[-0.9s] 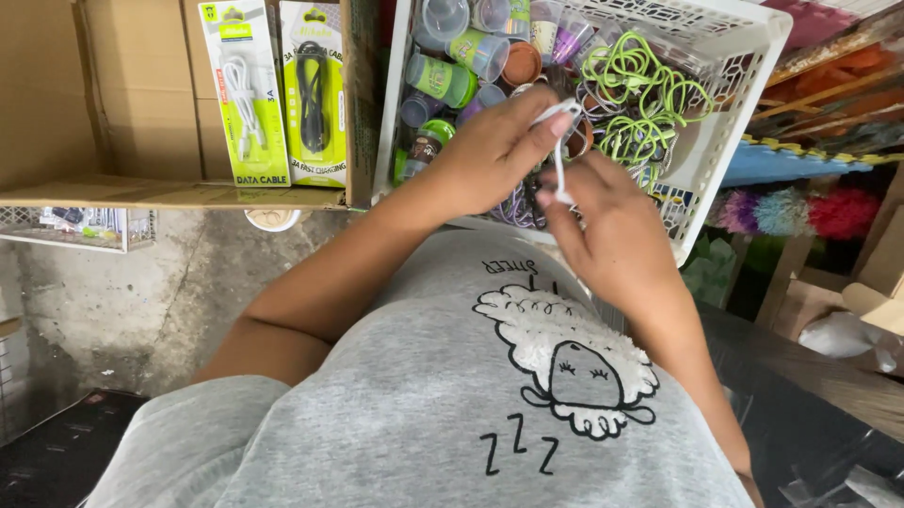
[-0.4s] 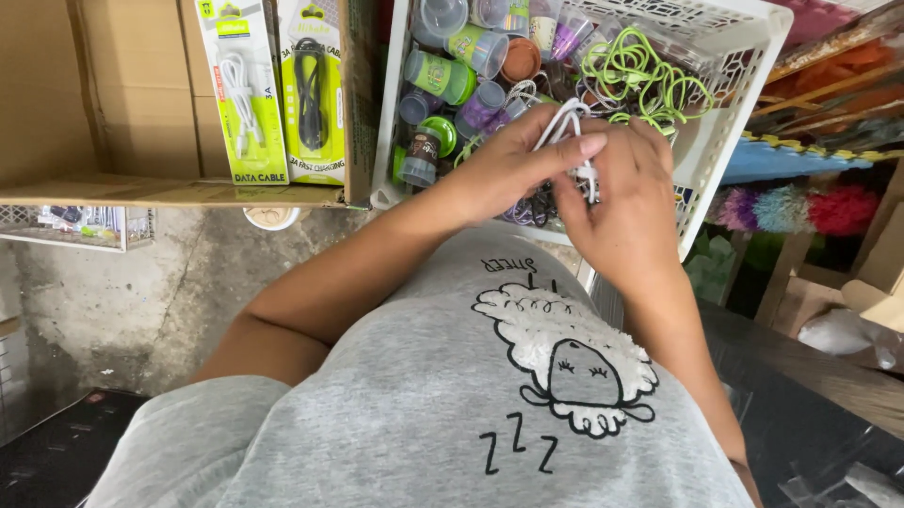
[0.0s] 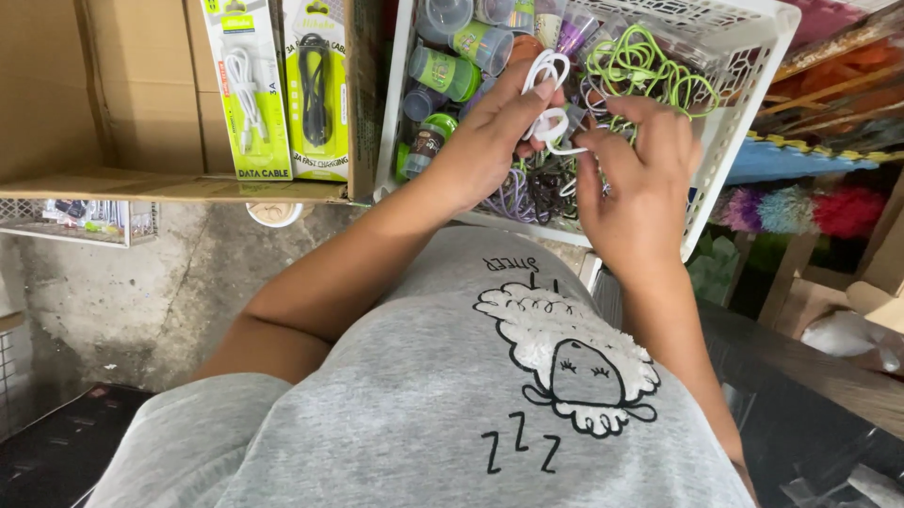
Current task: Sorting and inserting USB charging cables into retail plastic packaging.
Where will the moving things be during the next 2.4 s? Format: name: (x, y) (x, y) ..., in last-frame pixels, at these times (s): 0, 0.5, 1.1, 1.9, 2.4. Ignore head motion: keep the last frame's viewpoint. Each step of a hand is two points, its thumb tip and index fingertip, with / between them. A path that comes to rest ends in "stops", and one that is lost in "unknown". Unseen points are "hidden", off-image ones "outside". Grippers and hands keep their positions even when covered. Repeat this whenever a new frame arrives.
white USB charging cable: (547, 102) (561, 134) (567, 145) (549, 115) (519, 99)
left hand: (543, 88)/(558, 95) (566, 121)/(576, 134) (578, 185)/(591, 171) (570, 114)/(595, 111) (526, 59)/(533, 102)
right hand: (576, 160)/(584, 138) (570, 180)/(583, 157) (585, 161)/(619, 133) (613, 123)/(628, 115) (543, 176)/(548, 141)

